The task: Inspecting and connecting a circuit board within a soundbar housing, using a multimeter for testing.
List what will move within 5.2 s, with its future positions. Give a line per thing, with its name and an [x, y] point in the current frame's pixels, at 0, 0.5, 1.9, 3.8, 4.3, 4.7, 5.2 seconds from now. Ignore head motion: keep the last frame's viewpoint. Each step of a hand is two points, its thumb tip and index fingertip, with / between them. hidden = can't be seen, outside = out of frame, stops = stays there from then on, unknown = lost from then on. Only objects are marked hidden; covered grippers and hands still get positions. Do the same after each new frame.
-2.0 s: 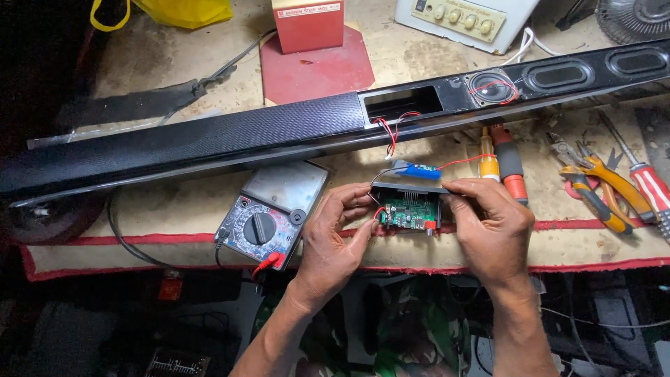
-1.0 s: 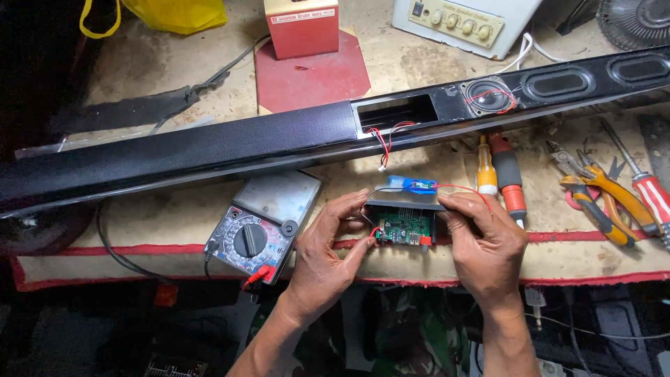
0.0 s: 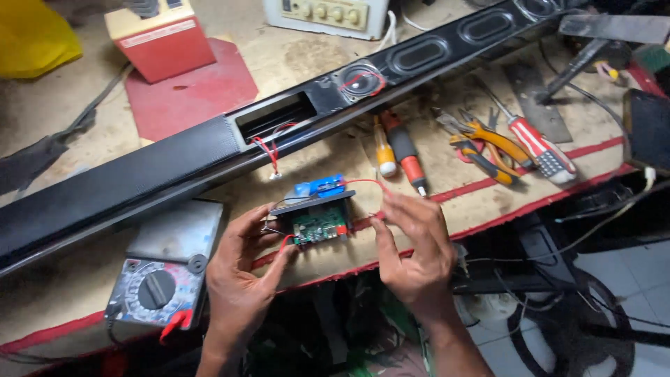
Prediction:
right hand: [374, 221]/[382, 209] [495, 255]/[511, 240] [516, 301]/[513, 301] unknown

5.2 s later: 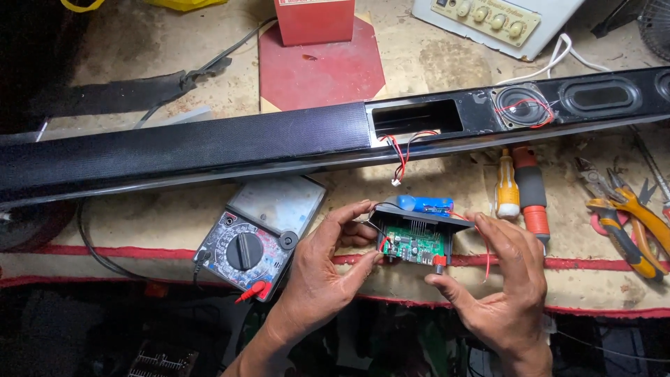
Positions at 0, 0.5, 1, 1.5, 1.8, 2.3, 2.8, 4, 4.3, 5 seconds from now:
green circuit board with black plastic panel: [417, 239] [412, 235] [412, 235] [413, 236] [414, 238] [418, 242] [414, 244] [405, 254] stops
left hand: [377, 254]/[370, 205] [379, 253]/[369, 203] [382, 256]/[369, 202] [385, 258]/[367, 202] [385, 259]/[367, 201] [385, 263]/[367, 204] [376, 253]/[372, 204] [365, 240]/[369, 207] [377, 248]/[372, 210] [380, 246]/[373, 214]
right hand: [433, 275]/[480, 222] [411, 270]/[407, 240] [415, 264]/[406, 242] [417, 266]/[412, 246] [419, 267]/[417, 244] [425, 268]/[440, 230] [413, 289]/[454, 232] [365, 280]/[432, 260] [372, 268]/[433, 259] [365, 269]/[426, 256]

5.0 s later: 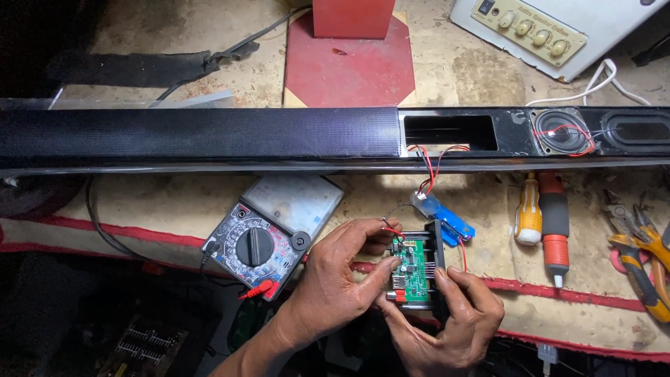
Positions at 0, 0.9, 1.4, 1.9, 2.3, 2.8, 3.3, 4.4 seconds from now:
green circuit board with black plastic panel: [417, 269] [419, 274] [419, 275] [421, 276] [423, 277] [423, 278] [424, 281] [431, 261]
left hand: [396, 260]/[393, 227] [394, 263]/[393, 235] [396, 265]/[392, 236] [397, 268]/[394, 240] stops
right hand: [376, 280]/[442, 276] [375, 304]/[461, 291] [377, 305]/[454, 301] [376, 308]/[456, 296] [377, 314]/[465, 291] [378, 317]/[466, 290] [377, 317]/[467, 292] [426, 294]/[455, 260]

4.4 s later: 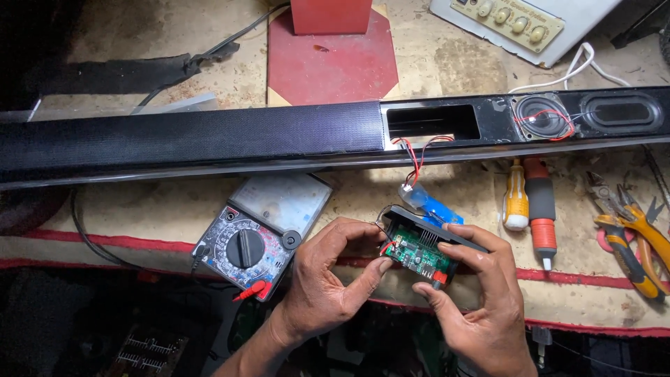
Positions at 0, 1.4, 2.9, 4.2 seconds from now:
left hand: [386, 261]/[379, 235] [385, 257]/[378, 212] [394, 240]/[393, 227] [379, 238]/[385, 216]
right hand: [418, 283]/[444, 247] [432, 279]/[450, 238] [455, 258]/[463, 215] [443, 265]/[472, 227]

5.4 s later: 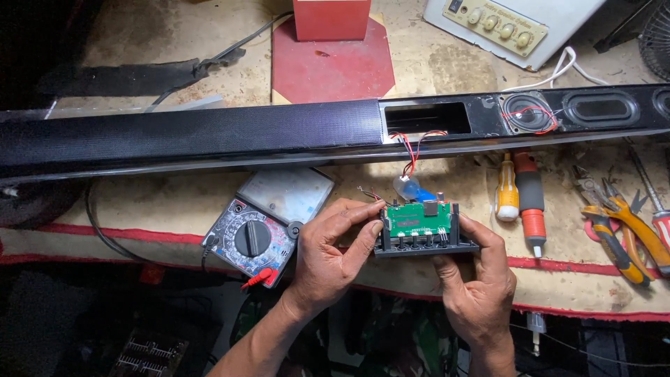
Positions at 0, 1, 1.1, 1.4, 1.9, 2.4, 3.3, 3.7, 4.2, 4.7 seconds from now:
left hand: [378, 226]/[381, 205] [377, 227]/[382, 205] [377, 227]/[382, 205] [379, 228]/[382, 205] [379, 227]/[382, 206] [377, 228]/[383, 206] [382, 237]/[383, 219] [382, 237]/[382, 214] [381, 235]/[379, 210] [381, 235]/[378, 209]

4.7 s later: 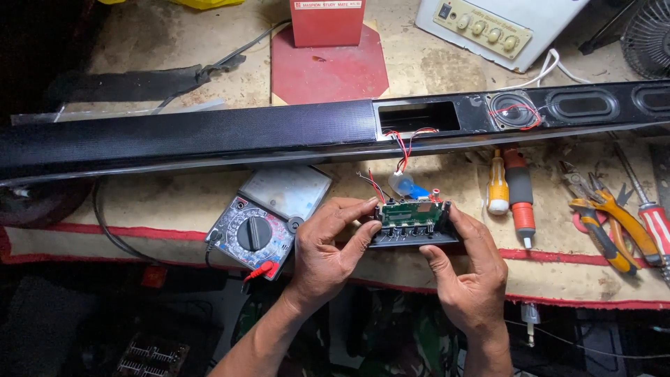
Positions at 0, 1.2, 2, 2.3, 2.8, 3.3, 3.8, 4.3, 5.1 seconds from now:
left hand: [377, 226]/[375, 201] [374, 227]/[374, 203] [375, 226]/[375, 205] [374, 228]/[376, 210] [375, 232]/[375, 223] [373, 238]/[375, 234] [369, 246]/[373, 239] [377, 259]/[375, 242] [380, 243]/[372, 227]
right hand: [428, 246]/[450, 208] [424, 250]/[448, 213] [420, 249]/[445, 213] [417, 248]/[445, 213] [421, 243]/[439, 216] [432, 239]/[437, 229] [439, 258]/[435, 234] [436, 256]/[436, 241] [436, 251]/[436, 236]

